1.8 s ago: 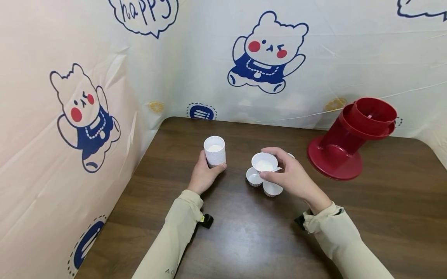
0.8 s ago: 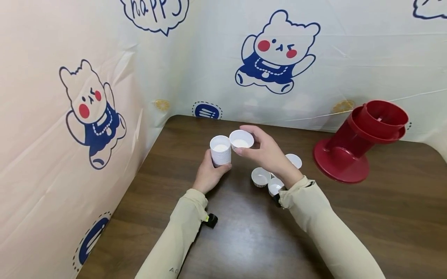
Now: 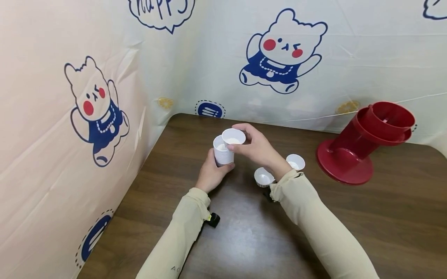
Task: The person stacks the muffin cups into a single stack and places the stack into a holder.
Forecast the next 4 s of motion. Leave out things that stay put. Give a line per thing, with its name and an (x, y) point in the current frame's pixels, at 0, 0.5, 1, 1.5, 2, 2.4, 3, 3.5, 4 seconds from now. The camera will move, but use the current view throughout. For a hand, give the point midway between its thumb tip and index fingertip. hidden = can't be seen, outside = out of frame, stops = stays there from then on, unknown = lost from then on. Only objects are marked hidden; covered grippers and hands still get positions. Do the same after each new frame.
white muffin cup: (233, 139) (227, 138) (224, 137) (222, 140) (223, 142) (223, 143) (223, 143) hidden hidden
right hand: (224, 137) (217, 136) (214, 135) (212, 138) (214, 141) (214, 142) (218, 147) (238, 149) (269, 168)

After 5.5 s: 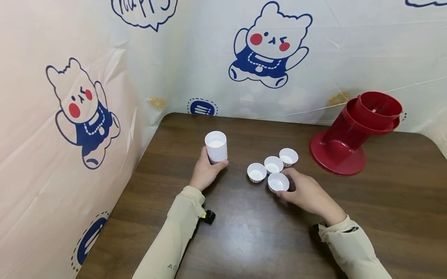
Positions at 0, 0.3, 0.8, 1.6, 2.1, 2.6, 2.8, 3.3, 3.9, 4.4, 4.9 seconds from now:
white muffin cup: (278, 184) (283, 177) (288, 170) (294, 184) (286, 181) (275, 161) (264, 155) (240, 140) (228, 135) (221, 133) (215, 133)
right hand: (274, 183) (279, 177) (285, 170) (294, 187) (280, 181) (268, 160) (257, 155) (233, 140) (221, 134) (214, 133) (208, 133)

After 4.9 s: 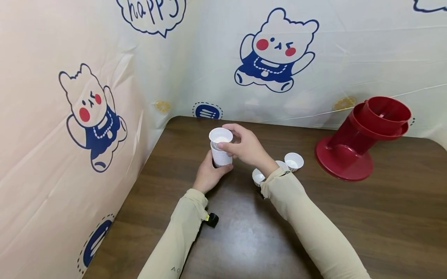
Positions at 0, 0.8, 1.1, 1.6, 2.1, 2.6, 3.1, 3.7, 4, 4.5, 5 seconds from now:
white muffin cup: (293, 162) (293, 162) (293, 162) (293, 162) (293, 162) (293, 162) (295, 162) (297, 159) (300, 155) (296, 149) (287, 147)
right hand: (213, 137) (214, 143) (220, 145) (246, 150) (283, 152) (291, 162) (288, 162) (289, 159) (290, 156) (286, 150) (277, 147)

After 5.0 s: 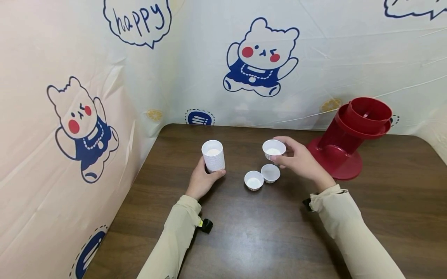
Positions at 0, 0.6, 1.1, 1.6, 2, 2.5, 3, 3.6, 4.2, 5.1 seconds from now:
white muffin cup: (274, 150) (254, 144) (245, 142) (236, 141) (229, 141) (224, 140) (218, 141) (214, 141) (210, 141) (210, 148)
right hand: (266, 149) (248, 145) (238, 143) (230, 141) (223, 141) (218, 140) (212, 141) (208, 142) (205, 141) (207, 151)

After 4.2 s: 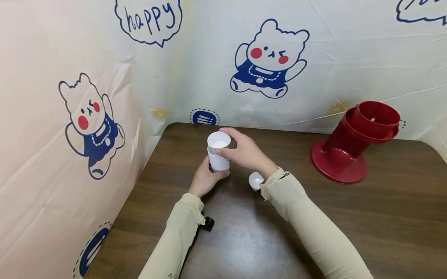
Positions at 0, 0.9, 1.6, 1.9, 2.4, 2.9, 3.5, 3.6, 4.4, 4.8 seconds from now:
white muffin cup: (276, 176) (276, 176) (276, 176) (276, 176) (276, 176) (276, 176) (281, 175) (282, 173) (278, 160) (270, 150)
right hand: (212, 141) (213, 151) (238, 148) (255, 154) (273, 168) (273, 174) (270, 174) (270, 173) (262, 159) (254, 149)

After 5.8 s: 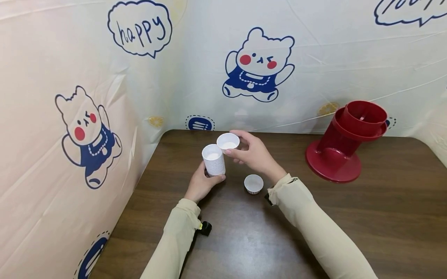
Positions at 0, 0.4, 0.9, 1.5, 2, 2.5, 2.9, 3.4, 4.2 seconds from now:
white muffin cup: (228, 143) (223, 144) (217, 144) (212, 145) (212, 151) (212, 152) hidden hidden hidden
right hand: (221, 143) (216, 144) (210, 144) (205, 145) (206, 151) (211, 158) (221, 159) (244, 169) (250, 183)

